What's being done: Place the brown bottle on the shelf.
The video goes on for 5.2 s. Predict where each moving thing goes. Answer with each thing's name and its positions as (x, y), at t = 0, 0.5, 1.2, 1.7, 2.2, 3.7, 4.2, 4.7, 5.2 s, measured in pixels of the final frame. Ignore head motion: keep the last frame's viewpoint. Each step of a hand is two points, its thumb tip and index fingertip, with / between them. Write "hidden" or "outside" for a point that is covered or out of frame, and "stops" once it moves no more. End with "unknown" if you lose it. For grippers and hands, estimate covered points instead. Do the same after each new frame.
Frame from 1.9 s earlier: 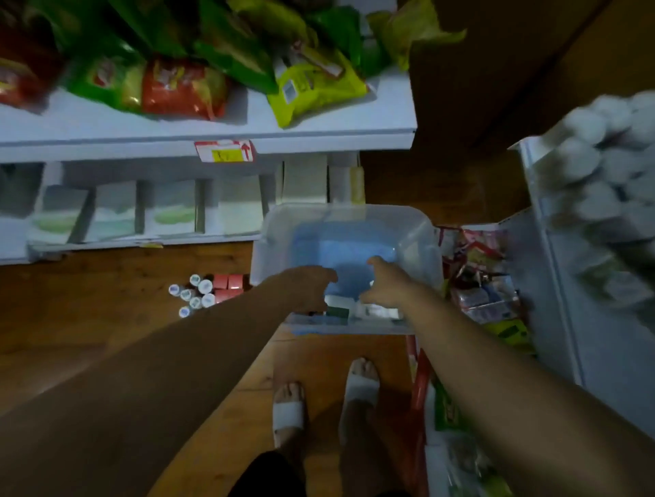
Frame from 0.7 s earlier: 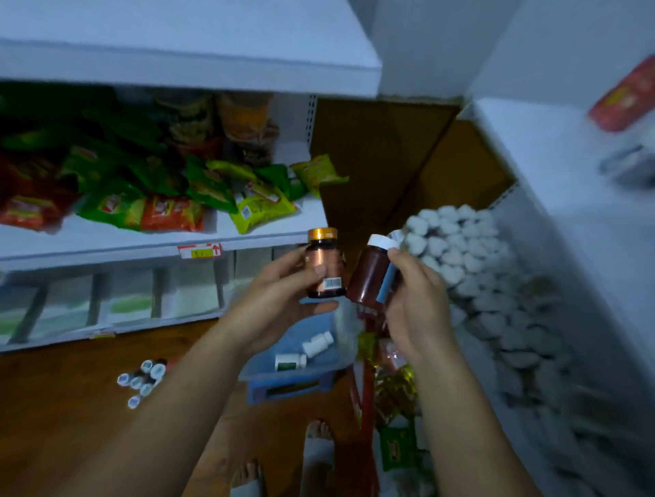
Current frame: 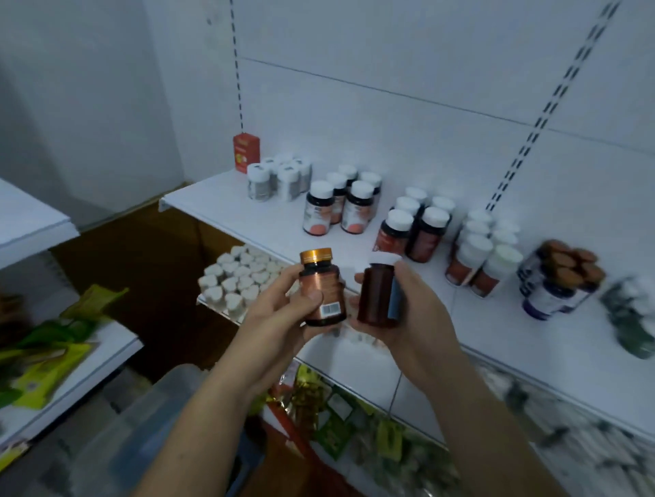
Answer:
brown bottle with gold cap: (321, 288) (623, 382) outside outside outside outside outside outside outside
brown bottle with white cap and blue label: (381, 290) outside outside hidden hidden outside outside outside outside
left hand: (320, 293)/(322, 266) (638, 394)/(621, 351) outside outside unknown
right hand: (398, 265)/(370, 270) outside unknown

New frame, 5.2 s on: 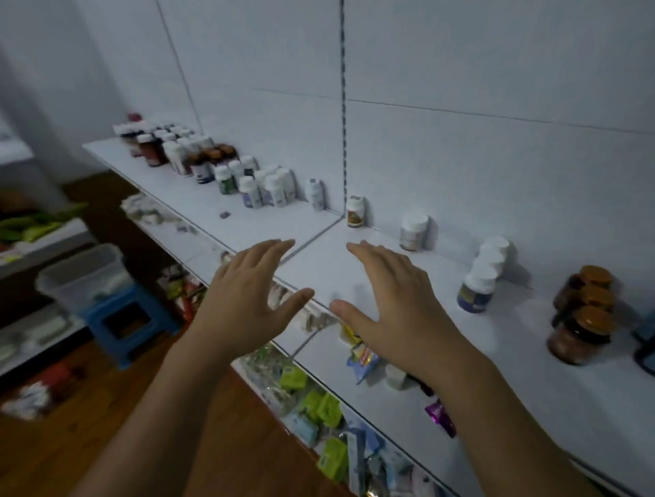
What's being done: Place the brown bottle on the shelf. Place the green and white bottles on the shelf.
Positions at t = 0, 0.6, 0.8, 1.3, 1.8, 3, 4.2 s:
white bottle with green label: hidden hidden hidden hidden hidden (103, 291) outside
white bottle with blue and red label: hidden hidden hidden hidden hidden (111, 284) (10, 141)
left hand: (313, 286)/(293, 235) outside outside outside (6, 217)/outside (100, 292)/(102, 292) outside
right hand: (333, 296)/(350, 240) outside/(10, 242) outside outside (16, 219)/(18, 205) (117, 280)/(112, 281) (11, 132)/(1, 141)

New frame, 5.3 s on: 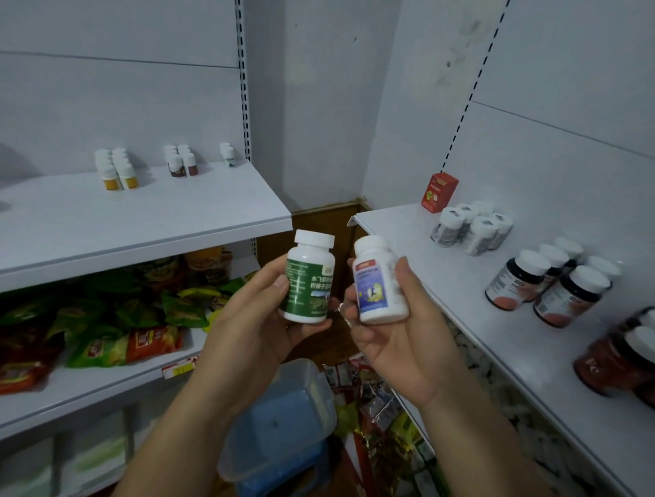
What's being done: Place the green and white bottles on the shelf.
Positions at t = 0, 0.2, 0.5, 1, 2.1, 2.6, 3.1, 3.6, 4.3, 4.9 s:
white bottle with green label: (308, 277) (314, 276) (352, 285) (616, 418) hidden hidden outside outside outside outside
white bottle with blue and red label: (378, 280) (389, 282) (423, 295) outside hidden hidden hidden hidden hidden hidden
left hand: (287, 279)/(312, 255) (300, 276)/(318, 254) (334, 284)/(360, 265) (590, 403)/(633, 399) unknown
right hand: (391, 261)/(344, 270) (399, 259)/(350, 269) (437, 279)/(392, 281) outside unknown

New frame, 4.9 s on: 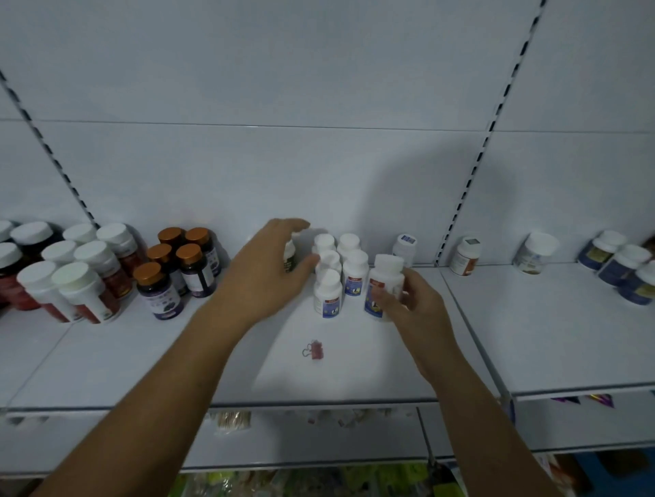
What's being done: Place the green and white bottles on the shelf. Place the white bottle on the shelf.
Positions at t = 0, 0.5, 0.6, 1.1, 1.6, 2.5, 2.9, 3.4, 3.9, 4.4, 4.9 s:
white bottle with blue and red label: (384, 287) (358, 292) (357, 292) (354, 295) (354, 295) (354, 295) (354, 295) hidden hidden hidden hidden
left hand: (315, 258)/(305, 223) (354, 318)/(333, 267) (352, 318)/(334, 268) (322, 259)/(329, 260) (308, 247)/(334, 254) (292, 289)/(262, 238) outside unknown
right hand: (373, 288)/(382, 270) (354, 311)/(354, 283) (353, 312)/(353, 284) (379, 256)/(370, 250) (370, 249)/(343, 255) (318, 298)/(325, 231) outside/(20, 376) unknown

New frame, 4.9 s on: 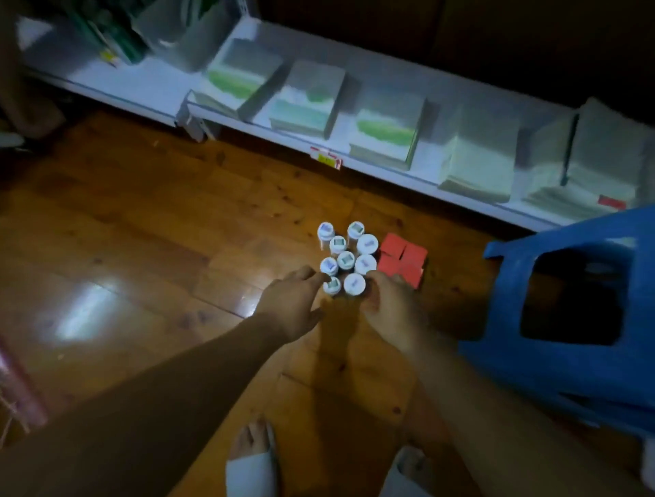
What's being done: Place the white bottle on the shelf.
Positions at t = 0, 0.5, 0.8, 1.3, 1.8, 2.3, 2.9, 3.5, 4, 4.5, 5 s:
white bottle with orange and green label: (332, 287) (334, 288) (333, 288) (331, 53) hidden hidden hidden hidden hidden hidden hidden
wide white bottle with gold-trimmed label: (354, 285) (354, 286) (354, 286) outside hidden hidden hidden hidden hidden hidden hidden
left hand: (327, 311)/(328, 277) (337, 296)/(343, 279) (333, 288)/(338, 274) outside unknown
right hand: (358, 306)/(364, 278) (356, 294)/(354, 264) (352, 290)/(356, 271) outside unknown

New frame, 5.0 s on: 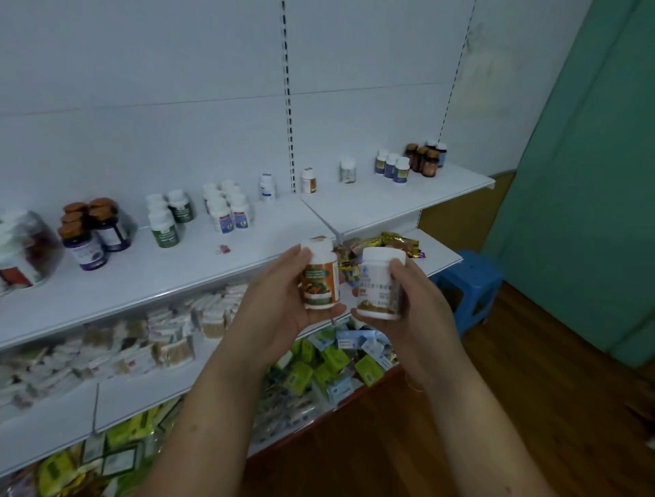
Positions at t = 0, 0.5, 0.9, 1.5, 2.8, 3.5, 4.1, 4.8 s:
white bottle with orange and green label: (319, 274) (333, 208) (327, 180) (323, 181) hidden (326, 170) (326, 170) hidden
wide white bottle with gold-trimmed label: (381, 283) (377, 221) (362, 185) (358, 166) (374, 170) (359, 173) (374, 145) hidden
left hand: (312, 253)/(324, 248) (325, 195)/(336, 197) (331, 173)/(329, 168) (323, 182)/(316, 173) (351, 167)/(333, 151) (365, 181)/(347, 168) (327, 175)/(298, 161) outside
right hand: (393, 265)/(377, 254) (383, 207)/(374, 199) (364, 172)/(360, 173) (355, 161)/(351, 159) (373, 170)/(374, 162) (359, 178)/(356, 166) (351, 152)/(342, 135) (124, 476)/(9, 441)

